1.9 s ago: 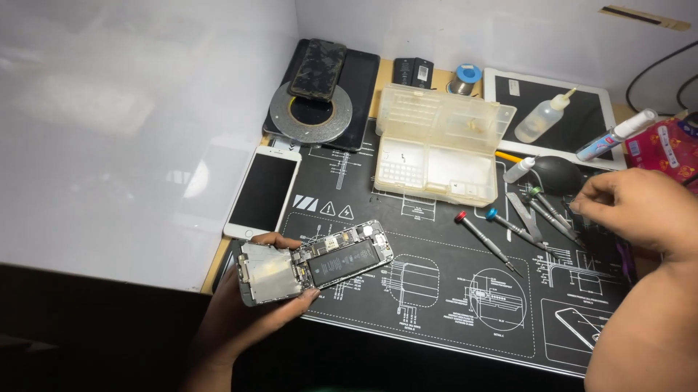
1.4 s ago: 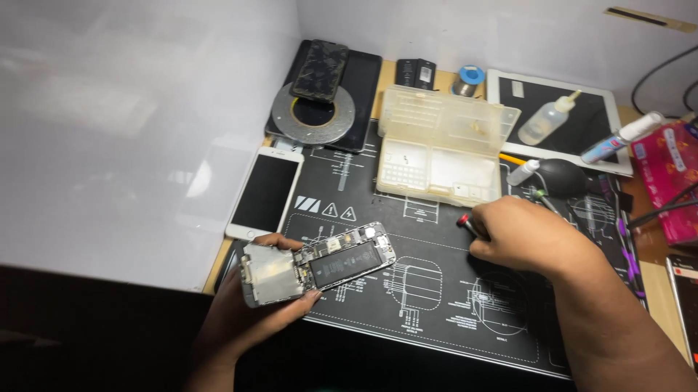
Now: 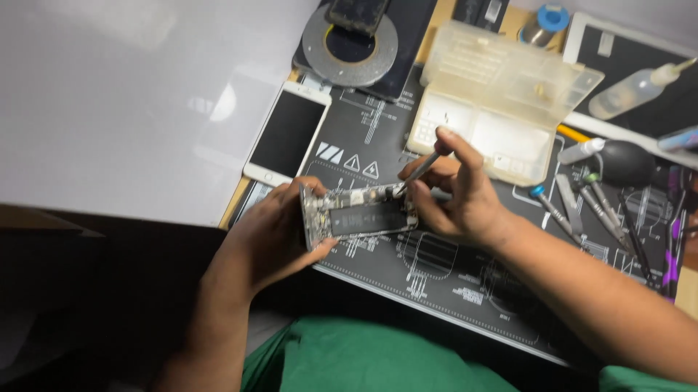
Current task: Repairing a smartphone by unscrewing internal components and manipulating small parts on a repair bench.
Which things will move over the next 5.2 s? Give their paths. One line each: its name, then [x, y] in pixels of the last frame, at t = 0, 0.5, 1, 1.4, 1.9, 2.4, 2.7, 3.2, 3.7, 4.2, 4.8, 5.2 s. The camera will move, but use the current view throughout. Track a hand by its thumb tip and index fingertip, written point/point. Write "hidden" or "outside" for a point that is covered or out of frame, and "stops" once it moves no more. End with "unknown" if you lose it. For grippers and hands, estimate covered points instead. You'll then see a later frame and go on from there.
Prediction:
opened smartphone: [347, 216] [333, 214] stops
red-capped screwdriver: [421, 169] [417, 181] [411, 186] [411, 187] [409, 186] [400, 187] [397, 189] [399, 189] [400, 190] [403, 187] [563, 102] [568, 106]
left hand: [330, 242]/[322, 191] [326, 242]/[320, 197] [326, 239]/[319, 199] [328, 239]/[317, 199] [328, 238]/[316, 198] [329, 238]/[318, 198] [328, 237]/[318, 197] [328, 239]/[317, 198] [328, 239]/[319, 196] [329, 237]/[319, 196] [330, 241]/[322, 208] [330, 240]/[324, 206]
right hand: [416, 185]/[443, 129] [410, 199]/[439, 153] [410, 198]/[430, 153] [408, 198]/[429, 154] [407, 197]/[427, 153] [403, 191]/[404, 167] [402, 195]/[400, 173] [400, 196]/[405, 161] [399, 199]/[408, 158] [400, 199]/[415, 151] [534, 121]/[519, 118] [539, 148]/[536, 124]

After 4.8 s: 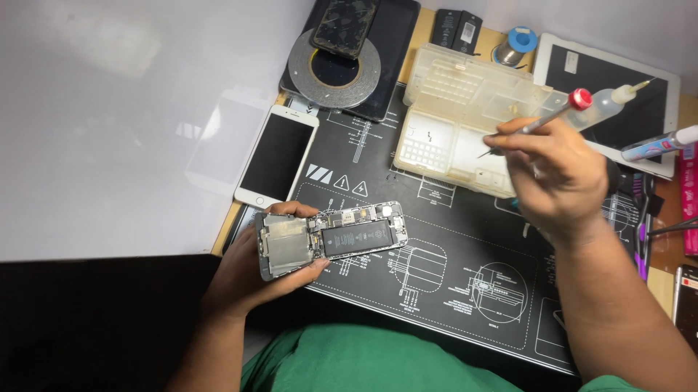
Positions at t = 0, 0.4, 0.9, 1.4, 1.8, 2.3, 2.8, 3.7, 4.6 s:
red-capped screwdriver: [534, 125] [541, 126] [531, 122] [511, 131] [515, 125] [397, 184] [383, 193] stops
right hand: [509, 145]/[496, 144] [515, 168]/[511, 146] [505, 166]/[503, 138] [494, 173]/[489, 144] [490, 177]/[491, 135] [399, 203]/[419, 155] [389, 206]/[391, 167] [382, 200]/[370, 174] [378, 212]/[379, 164]

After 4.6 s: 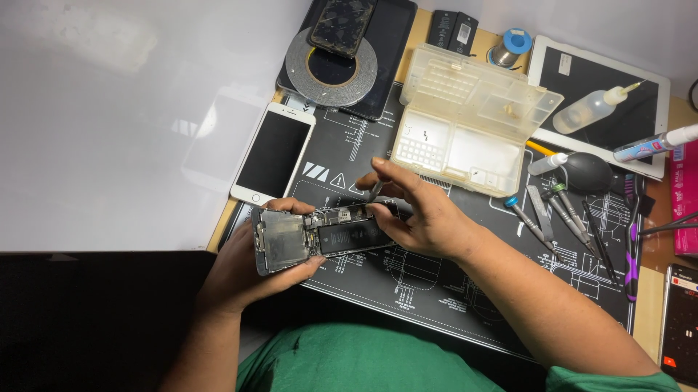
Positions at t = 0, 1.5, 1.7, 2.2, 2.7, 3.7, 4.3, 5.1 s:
red-capped screwdriver: [375, 191] [501, 128] [420, 186] [389, 236] [386, 245] [417, 220] [374, 212] [542, 146]
black phone battery: [352, 236] [354, 234] [355, 234] [348, 238] [349, 236] [353, 235] [353, 236] [478, 140]
left hand: [317, 263]/[309, 219] [319, 262]/[308, 221] [320, 262]/[309, 218] [317, 264]/[307, 225] [317, 264]/[309, 228] stops
right hand: [375, 210]/[376, 162] [486, 154]/[476, 143] [436, 211]/[416, 184] [379, 215]/[380, 207] [376, 212]/[375, 206] [405, 225]/[388, 194] [368, 221]/[379, 213] [513, 137]/[516, 129]

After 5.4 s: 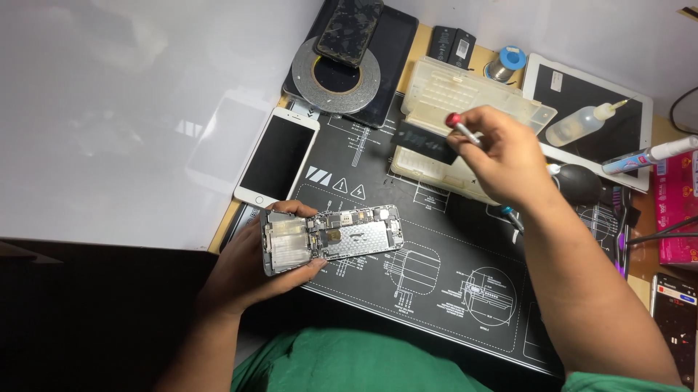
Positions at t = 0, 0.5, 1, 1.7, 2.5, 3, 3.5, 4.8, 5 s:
red-capped screwdriver: [472, 138] [460, 123] [445, 131] [430, 163] [356, 195] [367, 192] [373, 191] [361, 199] [358, 203]
right hand: [453, 142]/[454, 132] [449, 130]/[446, 116] [467, 135]/[445, 131] [434, 162]/[423, 141] [349, 206]/[338, 177] [364, 205]/[384, 152] [372, 202]/[380, 156] [367, 204]/[357, 179] [361, 210]/[357, 179]

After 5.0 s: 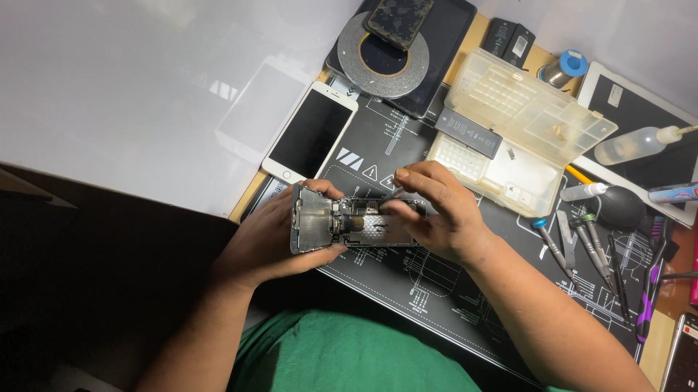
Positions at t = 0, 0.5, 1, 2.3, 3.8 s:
red-capped screwdriver: [393, 194] [392, 193] [403, 186] [583, 153] [382, 233]
right hand: [393, 200]/[397, 168] [395, 202]/[398, 166] [404, 197]/[420, 153] [544, 191]/[562, 145] [370, 216]/[374, 216]

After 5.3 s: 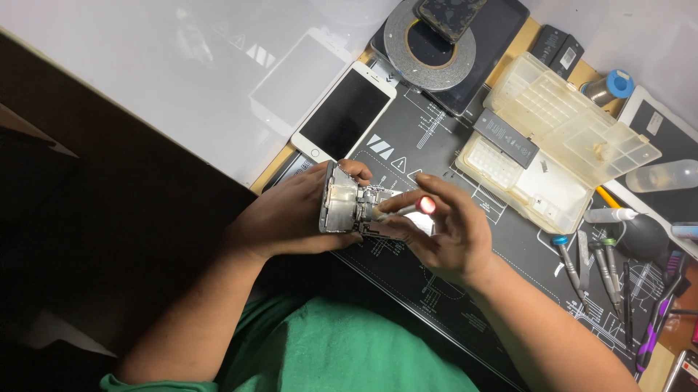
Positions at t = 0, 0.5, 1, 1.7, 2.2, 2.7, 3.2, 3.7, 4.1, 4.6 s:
red-capped screwdriver: [401, 211] [390, 215] [384, 215] [377, 221] [367, 228] [367, 228] [370, 224] [387, 218] [384, 218] [393, 211]
right hand: [385, 226]/[415, 172] [381, 227]/[394, 192] [379, 227]/[389, 196] [372, 230]/[376, 203] [373, 237]/[364, 225] [370, 239]/[362, 221] [371, 237]/[366, 210] [384, 230]/[392, 189] [380, 231]/[384, 191] [382, 230]/[406, 171]

